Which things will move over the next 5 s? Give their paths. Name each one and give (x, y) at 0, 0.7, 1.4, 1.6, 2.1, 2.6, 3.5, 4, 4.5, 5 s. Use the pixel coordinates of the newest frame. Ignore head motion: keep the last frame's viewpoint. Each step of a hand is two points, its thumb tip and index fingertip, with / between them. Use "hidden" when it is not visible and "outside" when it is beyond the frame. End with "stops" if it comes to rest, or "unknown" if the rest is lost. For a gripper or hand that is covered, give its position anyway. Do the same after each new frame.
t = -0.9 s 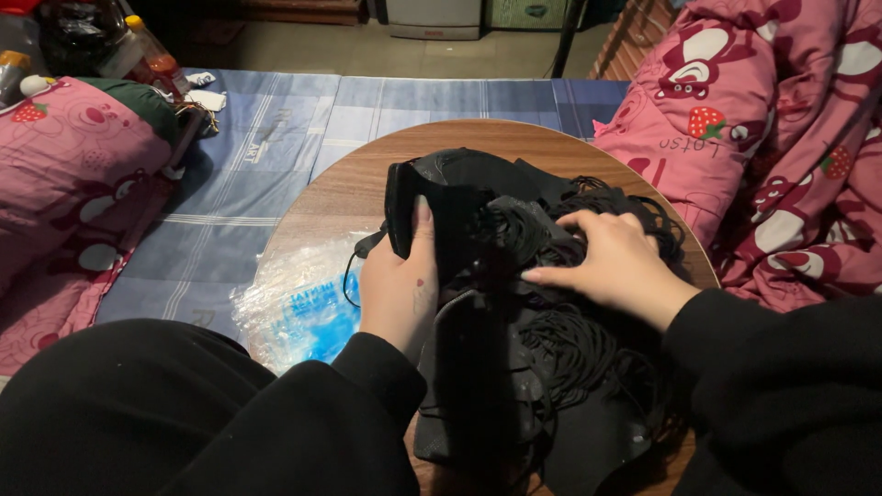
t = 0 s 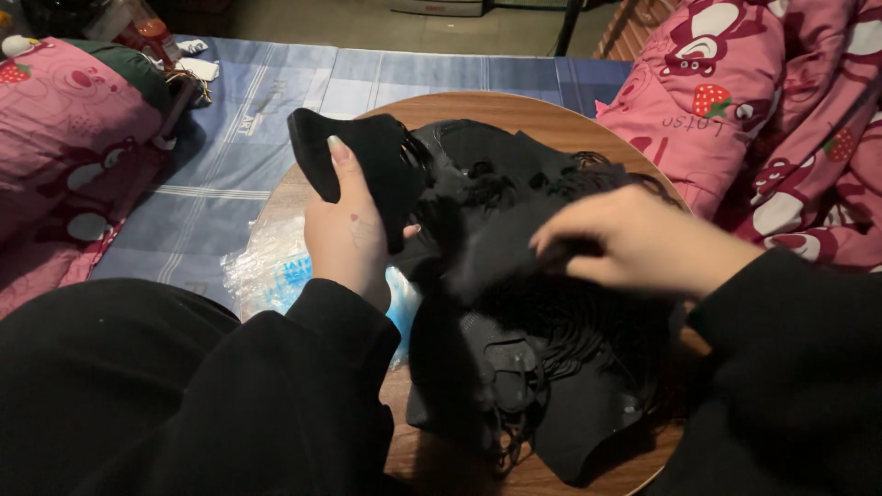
stack of black face masks: (365, 168) (356, 163) (376, 171) (388, 173) (392, 176) (418, 177) (510, 225) (501, 205) stops
black face mask: (503, 248) (578, 157) (527, 246) (525, 246) (528, 246) (541, 173) (518, 219) hidden hidden hidden
left hand: (330, 140)/(373, 166) (316, 138)/(367, 164) (346, 124)/(369, 176) (365, 127)/(381, 179) (372, 125)/(388, 178) (394, 146)/(439, 188) (515, 201)/(540, 246) (505, 228)/(511, 251) (496, 249)/(492, 233) (496, 253)/(494, 237)
right hand: (579, 261)/(543, 242) (647, 123)/(639, 113) (533, 245)/(545, 205) (527, 265)/(538, 215) (532, 266)/(543, 224) (585, 150)/(586, 140) (540, 187)/(535, 171) (527, 187)/(530, 157) (494, 217)/(497, 169) (493, 223)/(495, 171)

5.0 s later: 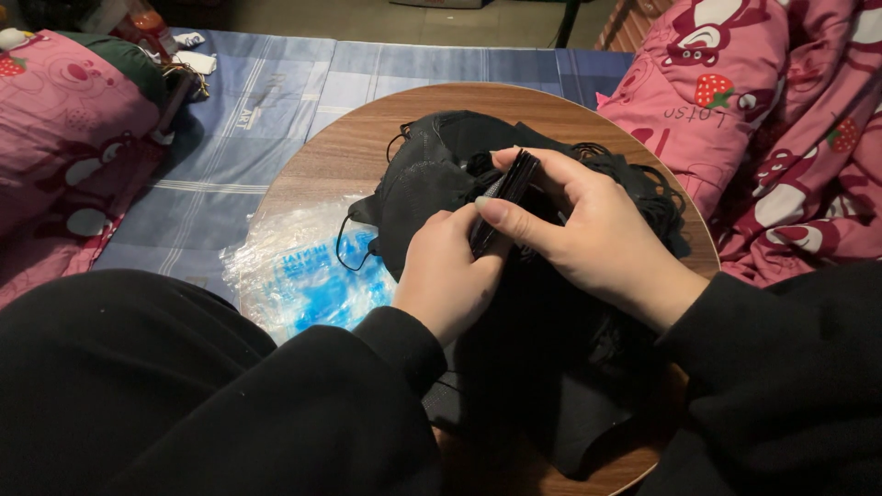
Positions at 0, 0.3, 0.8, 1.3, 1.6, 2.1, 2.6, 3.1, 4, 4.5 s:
stack of black face masks: (506, 204) (506, 205) (506, 205) (443, 167) (420, 148) (414, 151) (458, 181) (510, 212) (503, 214) (494, 198)
black face mask: (535, 252) (535, 252) (535, 252) (535, 252) (535, 252) (530, 247) (529, 195) hidden hidden hidden
left hand: (496, 248)/(494, 232) (497, 246)/(494, 233) (495, 246)/(494, 236) (459, 205)/(452, 194) (437, 154)/(438, 186) (429, 151)/(430, 190) (471, 160)/(508, 206) (520, 191)/(541, 232) (502, 257)/(505, 256) (498, 200)/(488, 259)
right hand: (494, 218)/(495, 165) (494, 220)/(493, 168) (495, 220)/(494, 168) (523, 215)/(540, 175) (527, 256)/(540, 187) (546, 237)/(557, 220) (564, 152)/(565, 119) (541, 179)/(528, 146) (505, 225)/(481, 174) (535, 237)/(529, 138)

